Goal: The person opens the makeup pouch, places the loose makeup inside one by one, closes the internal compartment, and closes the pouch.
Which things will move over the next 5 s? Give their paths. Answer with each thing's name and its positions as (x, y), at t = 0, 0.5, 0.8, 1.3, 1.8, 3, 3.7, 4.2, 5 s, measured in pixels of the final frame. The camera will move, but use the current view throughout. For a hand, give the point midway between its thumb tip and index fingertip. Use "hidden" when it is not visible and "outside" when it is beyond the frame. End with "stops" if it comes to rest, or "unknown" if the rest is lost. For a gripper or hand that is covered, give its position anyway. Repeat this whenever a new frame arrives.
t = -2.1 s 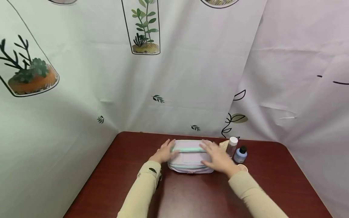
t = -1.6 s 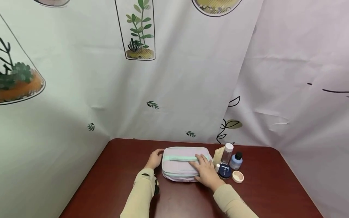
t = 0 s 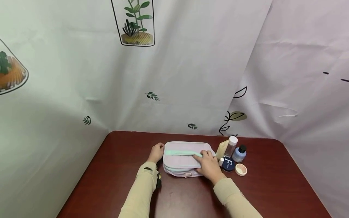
left hand: (161, 148) (160, 150) (159, 152) (158, 157) (157, 160) (161, 164) (165, 167) (167, 169) (174, 171)

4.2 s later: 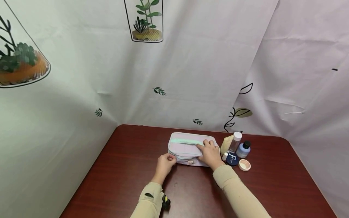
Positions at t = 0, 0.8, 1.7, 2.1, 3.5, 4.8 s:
left hand: (172, 162) (178, 163) (166, 154) (170, 149) (177, 148) (177, 152)
right hand: (195, 153) (193, 153) (196, 157) (199, 165) (195, 171) (195, 166)

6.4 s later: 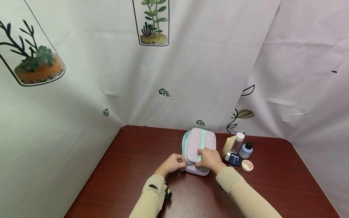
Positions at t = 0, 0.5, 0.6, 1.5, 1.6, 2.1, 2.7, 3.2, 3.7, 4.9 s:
lilac makeup pouch with mint handle and lining: (199, 151) (198, 152) (198, 152) (193, 151) (192, 151) (194, 149) (196, 149) (196, 149) (197, 146) (197, 144)
left hand: (182, 168) (182, 169) (179, 167) (169, 163) (169, 162) (169, 160) (175, 164) (177, 165) (179, 160) (187, 158)
right hand: (197, 163) (194, 165) (196, 166) (196, 153) (196, 154) (197, 152) (199, 152) (198, 151) (198, 147) (195, 145)

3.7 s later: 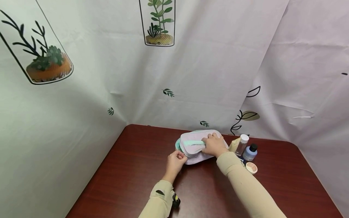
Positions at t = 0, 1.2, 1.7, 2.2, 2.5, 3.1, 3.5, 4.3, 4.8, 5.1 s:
lilac makeup pouch with mint handle and lining: (201, 147) (200, 145) (199, 149) (196, 156) (196, 156) (197, 156) (194, 156) (197, 160) (200, 159) (201, 160)
left hand: (182, 160) (190, 158) (174, 155) (176, 153) (180, 156) (176, 156) (167, 149) (169, 146) (174, 139) (175, 138)
right hand: (202, 148) (198, 146) (199, 149) (202, 156) (192, 163) (198, 171) (206, 161) (212, 152) (214, 138) (215, 136)

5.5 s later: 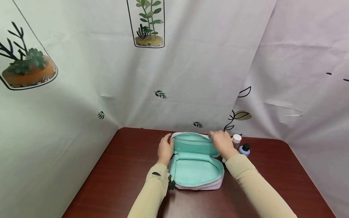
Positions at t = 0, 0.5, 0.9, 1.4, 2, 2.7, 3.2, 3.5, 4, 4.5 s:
small dark nail polish bottle with white cap: (224, 161) (224, 161) (224, 161) (224, 161) (224, 160) (224, 157) (220, 152) (215, 150) (206, 146) (201, 146)
right hand: (210, 138) (214, 140) (220, 145) (226, 158) (224, 162) (224, 157) (219, 152) (215, 149) (205, 144) (200, 144)

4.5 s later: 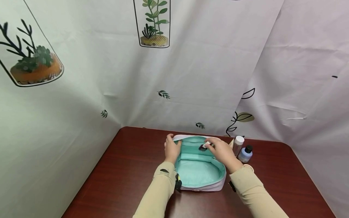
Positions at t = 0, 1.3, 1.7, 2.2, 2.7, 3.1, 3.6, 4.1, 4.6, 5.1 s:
small dark nail polish bottle with white cap: (204, 147) (198, 142) (195, 143) (190, 144) (185, 145) (181, 146) (181, 149) (182, 150) (182, 150) hidden
right hand: (203, 145) (198, 140) (194, 142) (191, 144) (185, 146) (182, 148) (182, 151) (185, 149) (223, 158) (235, 164)

